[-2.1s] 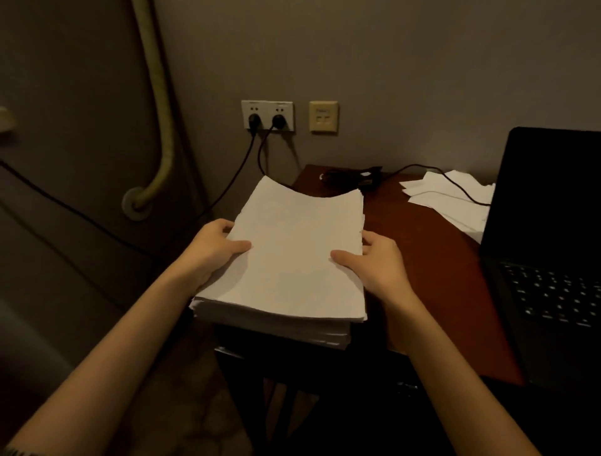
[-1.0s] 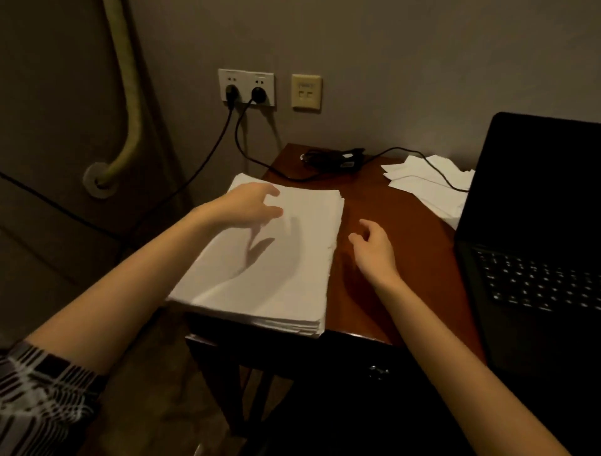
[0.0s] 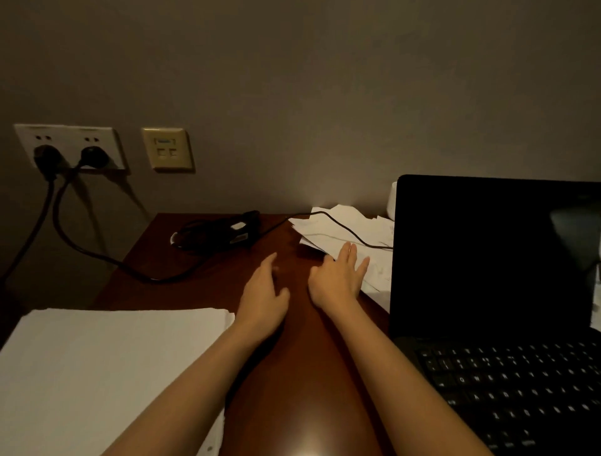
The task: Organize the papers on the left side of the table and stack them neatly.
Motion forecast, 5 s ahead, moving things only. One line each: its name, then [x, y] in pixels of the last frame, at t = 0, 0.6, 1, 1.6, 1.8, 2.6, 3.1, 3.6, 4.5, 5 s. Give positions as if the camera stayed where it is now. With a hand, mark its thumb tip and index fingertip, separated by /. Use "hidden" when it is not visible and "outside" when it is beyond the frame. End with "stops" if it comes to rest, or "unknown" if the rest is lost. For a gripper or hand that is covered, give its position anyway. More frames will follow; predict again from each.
bundle of printed documents: [352, 244] [325, 254] [249, 243] [303, 184] [306, 199] [314, 232] [311, 220] [327, 194] outside outside
left hand: [286, 282]/[273, 244] [248, 248]/[229, 226] [164, 186]/[153, 170] [229, 211]/[206, 153] [253, 218]/[244, 180] [271, 221]/[254, 185] [262, 199]/[245, 180] [256, 199]/[260, 192] outside unknown
right hand: [318, 263]/[328, 258] [299, 275]/[293, 274] [315, 249]/[273, 242] [378, 218]/[378, 214] [392, 191]/[408, 168] [367, 228]/[390, 200] [373, 240]/[372, 224] [388, 248]/[375, 250] outside/[146, 449] outside

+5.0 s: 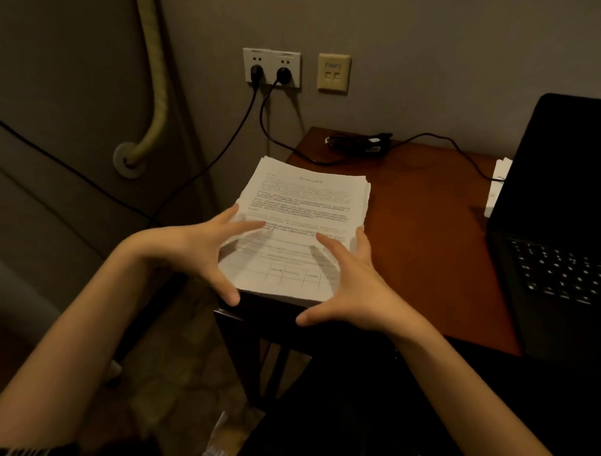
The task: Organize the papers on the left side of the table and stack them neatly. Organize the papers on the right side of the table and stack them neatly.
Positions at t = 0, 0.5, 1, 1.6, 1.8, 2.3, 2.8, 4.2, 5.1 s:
bundle of printed documents: [297, 226] [298, 228] [297, 241] [297, 241] hidden hidden hidden hidden hidden
left hand: [242, 307]/[267, 220] [228, 296]/[261, 221] [356, 228]/[374, 200] outside outside outside outside outside outside
right hand: [294, 318]/[317, 230] [297, 317]/[309, 241] [364, 252]/[370, 228] outside outside outside outside outside outside

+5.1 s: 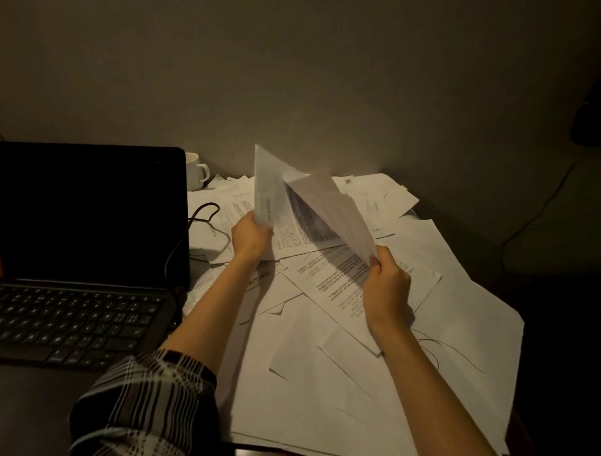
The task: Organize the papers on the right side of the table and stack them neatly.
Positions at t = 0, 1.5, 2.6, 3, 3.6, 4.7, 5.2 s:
sheaf of white papers: [315, 207] [305, 220] [346, 198] [404, 242] [407, 232] [351, 283] [370, 271]
left hand: [270, 227]/[262, 218] [285, 229]/[277, 207] [301, 249]/[299, 239] [292, 244]/[282, 225] [277, 240]/[279, 243] [304, 245]/[298, 222] [293, 239]/[281, 224]
right hand: [369, 261]/[366, 251] [371, 221]/[389, 205] [381, 256]/[385, 246] [417, 271]/[422, 271] [415, 264]/[420, 257] [393, 292]/[384, 277] [404, 281]/[401, 269]

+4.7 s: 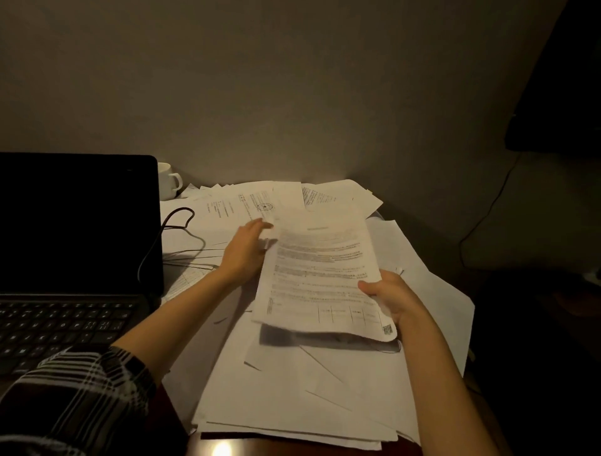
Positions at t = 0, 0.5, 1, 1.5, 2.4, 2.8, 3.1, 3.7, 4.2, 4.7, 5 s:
sheaf of white papers: [321, 280] [339, 268] [339, 268] [343, 267] [336, 266] [332, 259] [321, 265] [303, 282] [300, 287] [300, 287] [299, 274]
printed sheets with round stamp: [246, 205] [246, 205] [246, 205] [264, 205] [321, 277] [315, 272] [311, 274] [283, 298] [284, 296] [291, 333] [298, 348]
left hand: [277, 247]/[271, 225] [266, 242]/[254, 229] [271, 249]/[259, 228] [249, 231]/[252, 239] [247, 280]/[281, 256] [268, 245]/[261, 255] [286, 259]/[283, 235] [275, 268]/[273, 255] [260, 275]/[260, 265] [255, 245]/[269, 251] [261, 273]/[264, 253]
right hand: [359, 285]/[351, 272] [369, 274]/[365, 264] [369, 273]/[366, 264] [372, 276]/[369, 271] [381, 275]/[369, 282] [382, 264]/[375, 270] [366, 261]/[356, 265] [375, 242]/[380, 252] [442, 272]/[441, 269] [342, 284]/[339, 265] [366, 267]/[377, 256]

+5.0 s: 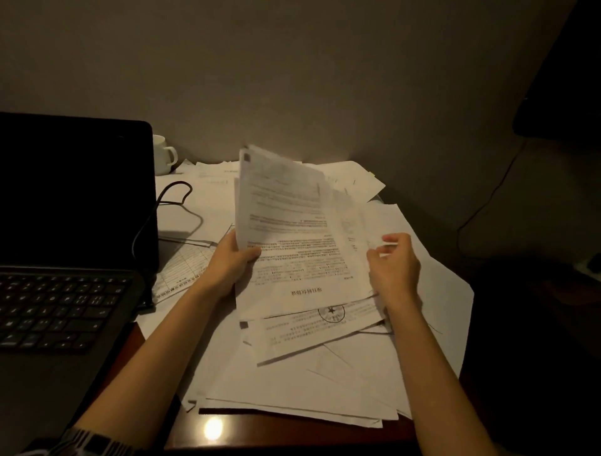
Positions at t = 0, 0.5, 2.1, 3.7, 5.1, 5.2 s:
sheaf of white papers: [300, 254] [320, 143] [291, 208] [310, 252] [305, 253] [296, 234]
printed sheets with round stamp: [310, 324] [318, 275] hidden hidden hidden hidden
white sheet with pen scribbles: [432, 315] [432, 315] [411, 322] [480, 268] [306, 256] [296, 237]
left hand: [261, 252]/[264, 231] [272, 165]/[267, 136] [265, 242]/[266, 235] [270, 261]/[271, 253] [265, 260]/[268, 257] [255, 252]/[257, 246]
right hand: [369, 249]/[381, 239] [380, 167]/[385, 156] [429, 314]/[468, 334] [509, 258]/[471, 254] [362, 230]/[361, 245] [392, 232]/[389, 236]

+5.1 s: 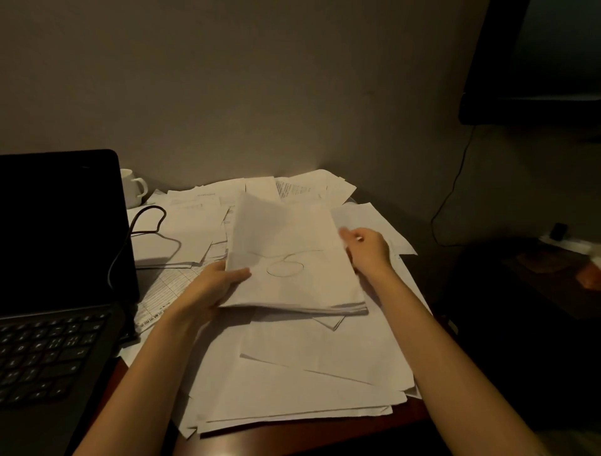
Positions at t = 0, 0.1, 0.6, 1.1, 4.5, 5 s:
sheaf of white papers: [289, 259] [277, 241] [241, 228] [240, 222] [276, 292] [291, 286]
white sheet with pen scribbles: [289, 256] [277, 238] [241, 226] [240, 220] hidden hidden
printed text sheet: [327, 278] [327, 278] [298, 265] [324, 248] [267, 297] hidden
blank white sheet: [324, 350] [324, 350] [324, 350] [324, 350] [328, 265] [294, 281]
left hand: [250, 272]/[253, 268] [239, 265]/[240, 259] [221, 252]/[217, 251] [221, 253]/[215, 250] [213, 236]/[249, 274] [242, 288]/[246, 272]
right hand: [341, 227]/[342, 242] [368, 225]/[367, 230] [371, 234]/[379, 240] [369, 244]/[372, 243] [353, 240]/[352, 246] [355, 246]/[353, 252]

